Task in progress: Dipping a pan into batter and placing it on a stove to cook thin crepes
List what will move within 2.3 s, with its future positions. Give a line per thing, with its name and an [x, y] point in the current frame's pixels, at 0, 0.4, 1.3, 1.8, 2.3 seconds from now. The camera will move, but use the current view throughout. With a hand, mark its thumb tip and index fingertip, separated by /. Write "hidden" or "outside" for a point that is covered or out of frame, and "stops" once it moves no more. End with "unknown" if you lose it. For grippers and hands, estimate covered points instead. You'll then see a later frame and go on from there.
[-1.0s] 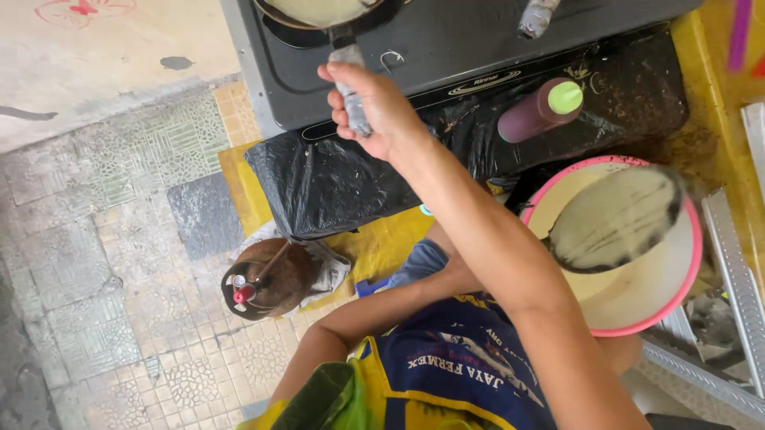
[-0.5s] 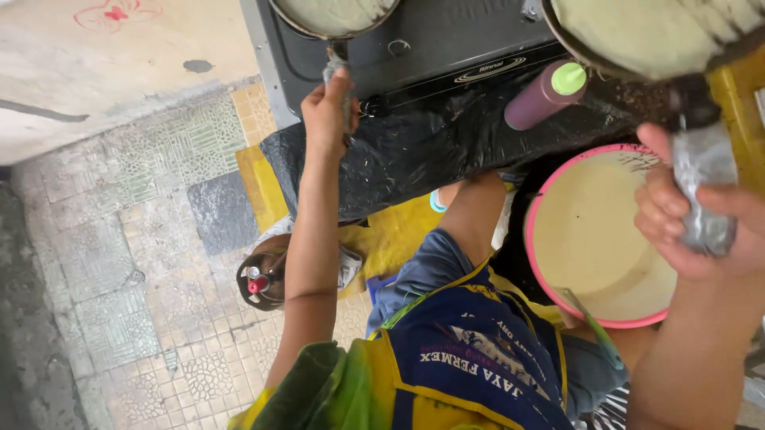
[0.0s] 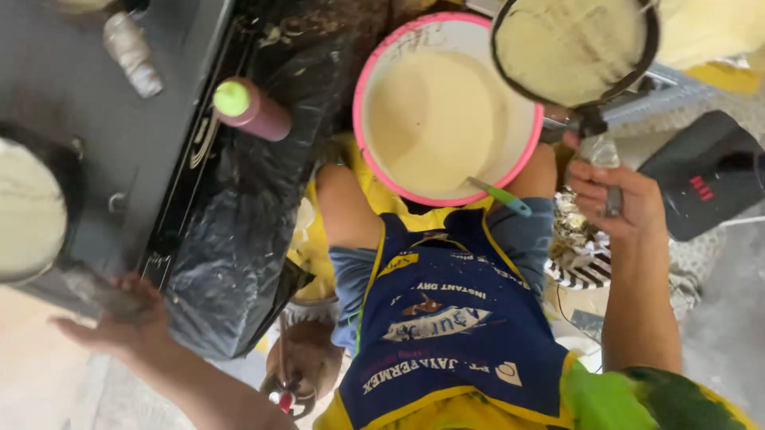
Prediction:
black crepe pan with taped handle: [574, 44] [666, 15] [161, 154] [163, 228] [450, 164]
black crepe pan with taped handle: [18, 209] [35, 235] [35, 235] [35, 235] hidden
squeeze bottle with green cap: [253, 110] [253, 110] [269, 105] [277, 102] [499, 146]
left hand: [57, 320]/[87, 275] [239, 273]/[282, 266] [361, 258]/[329, 220] [290, 300]/[300, 319] [427, 243]/[418, 254]
right hand: [597, 174]/[571, 142] [667, 106]/[715, 56] [330, 198]/[339, 201] [270, 98]/[280, 63] [480, 179]/[511, 145]

